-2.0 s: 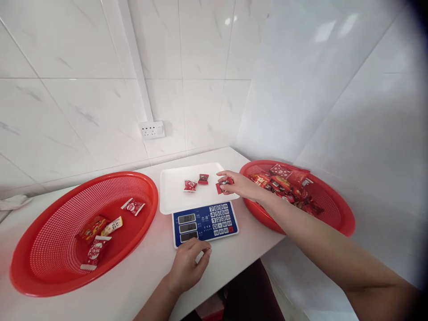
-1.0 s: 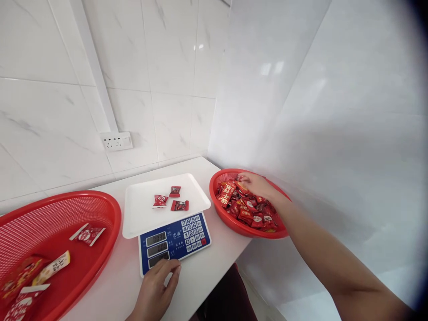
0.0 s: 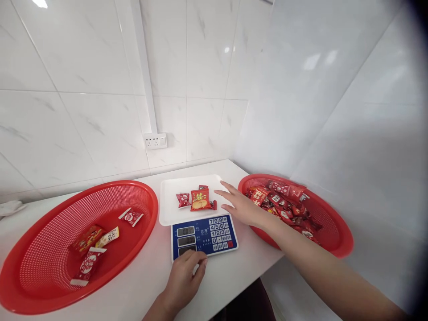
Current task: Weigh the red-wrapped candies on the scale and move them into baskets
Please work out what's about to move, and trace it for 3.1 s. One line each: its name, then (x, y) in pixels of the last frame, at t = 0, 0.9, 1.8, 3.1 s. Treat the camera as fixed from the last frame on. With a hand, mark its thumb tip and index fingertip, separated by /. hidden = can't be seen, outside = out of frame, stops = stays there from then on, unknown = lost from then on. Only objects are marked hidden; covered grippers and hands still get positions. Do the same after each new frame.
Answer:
left hand: (204, 261)/(208, 262) (212, 271)/(216, 273) (213, 269)/(215, 270) (211, 273)/(216, 275)
right hand: (223, 205)/(213, 191) (270, 236)/(263, 222) (275, 217)/(268, 212) (274, 226)/(272, 221)

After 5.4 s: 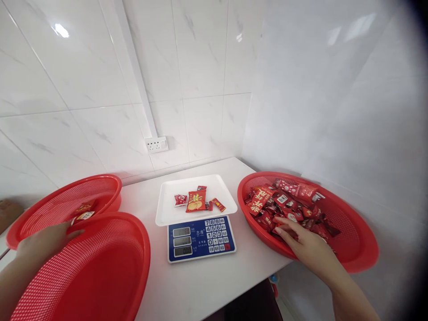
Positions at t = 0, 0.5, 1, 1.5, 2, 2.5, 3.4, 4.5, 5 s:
dark candy with red ends: (208, 206) (208, 206) (208, 206) (208, 206) (208, 206) (208, 206) (205, 207) (119, 233) (119, 233)
red and white candy packet: (181, 200) (181, 200) (181, 200) (180, 200) (120, 220) (96, 248) stops
large red and yellow snack packet: (196, 201) (196, 201) (196, 201) (196, 201) (196, 201) (192, 198) (128, 214) stops
small red and gold candy: (218, 205) (218, 205) (218, 205) (218, 205) (218, 205) (218, 205) (218, 205) (218, 207) (186, 215)

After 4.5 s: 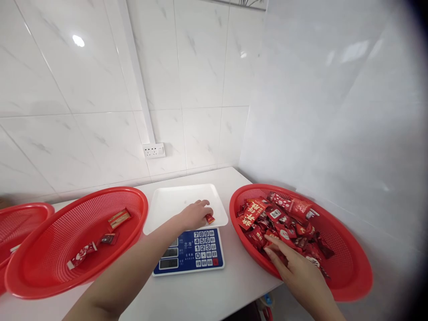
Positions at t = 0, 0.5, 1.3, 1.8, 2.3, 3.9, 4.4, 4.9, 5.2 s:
small red and gold candy: (209, 218) (176, 224) (118, 235) stops
small orange-red candy: hidden hidden (283, 228) (208, 198) (169, 207) stops
plain red square packet: hidden hidden hidden hidden hidden (293, 209) (240, 186) (196, 199) (196, 199)
left hand: (204, 219)/(212, 219) (134, 205)/(132, 200) (152, 249)/(153, 244) (152, 249)/(155, 244) (148, 247)/(152, 243) unknown
right hand: (268, 248)/(264, 237) (268, 247)/(264, 236) (277, 235)/(276, 230) (209, 199)/(212, 195) (186, 198)/(185, 188) (282, 206)/(283, 204) (252, 193)/(248, 186) (269, 206)/(269, 203) (270, 211)/(270, 206)

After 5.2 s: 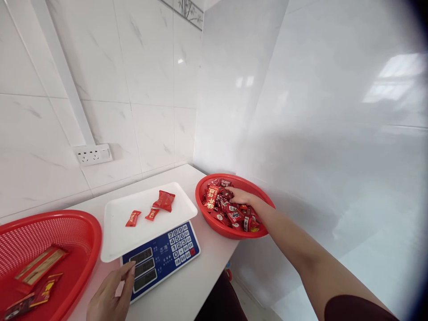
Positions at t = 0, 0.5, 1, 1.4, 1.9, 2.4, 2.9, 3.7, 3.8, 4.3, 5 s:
dark red packet with gold lettering: (226, 191) (208, 184) (150, 231) stops
red candy with white circle: hidden hidden hidden hidden hidden (224, 204) (168, 219) stops
red plastic basket: (43, 266) (43, 266) (43, 266) (43, 266) (43, 266) (43, 266) (43, 266) (43, 266) (43, 266) outside outside
left hand: (133, 273)/(132, 267) (131, 272)/(135, 266) (119, 273)/(123, 266) (121, 273)/(125, 267) (123, 273)/(127, 267) (125, 271)/(126, 266) (121, 272)/(125, 267) (130, 274)/(135, 268) (129, 274)/(134, 267) outside/(76, 296) outside
right hand: (225, 195)/(224, 191) (203, 189)/(204, 186) (185, 205)/(180, 198) (217, 218)/(213, 212) (220, 219)/(214, 216) (224, 203)/(222, 199) (193, 204)/(191, 195) (215, 226)/(212, 216) (215, 226)/(212, 216) (215, 228)/(211, 217) (214, 230)/(211, 218)

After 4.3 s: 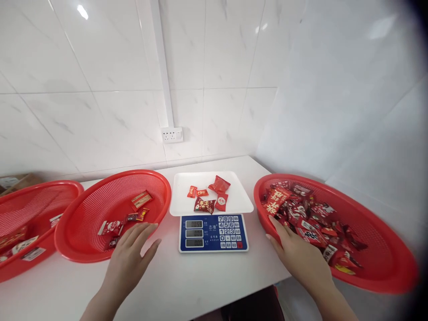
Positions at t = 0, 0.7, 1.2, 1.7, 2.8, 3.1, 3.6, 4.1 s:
red plastic basket: (114, 213) (123, 194) (119, 189) (113, 191) (107, 192) stops
left hand: (156, 240)/(157, 225) (93, 232)/(81, 215) (122, 213)/(119, 208) (128, 211)/(121, 204) (151, 238)/(145, 223) (154, 237)/(150, 224) (158, 237)/(153, 225) (160, 238)/(156, 225)

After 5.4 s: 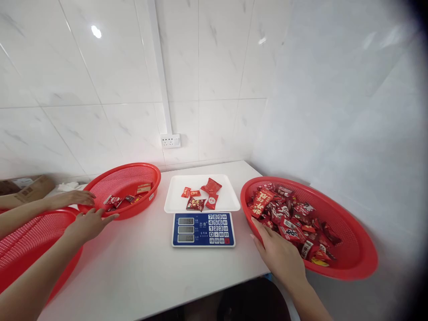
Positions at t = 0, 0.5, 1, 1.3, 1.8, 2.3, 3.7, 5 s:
dark red packet with gold lettering: (196, 204) (196, 204) (196, 204) (196, 204) (197, 203) (127, 220) stops
red candy with white circle: (212, 201) (212, 201) (212, 201) (212, 201) (212, 201) (212, 201) (212, 201) (150, 193)
red plastic basket: (121, 191) (24, 224) stops
red plastic basket: (33, 254) (33, 254) (106, 213) (110, 214) stops
left hand: (109, 213)/(110, 216) (116, 225)/(123, 211) (130, 232)/(139, 213) (161, 223)/(167, 205) (195, 204)/(201, 203) (171, 194)/(172, 191) (184, 197)/(194, 193) (156, 188)/(162, 183)

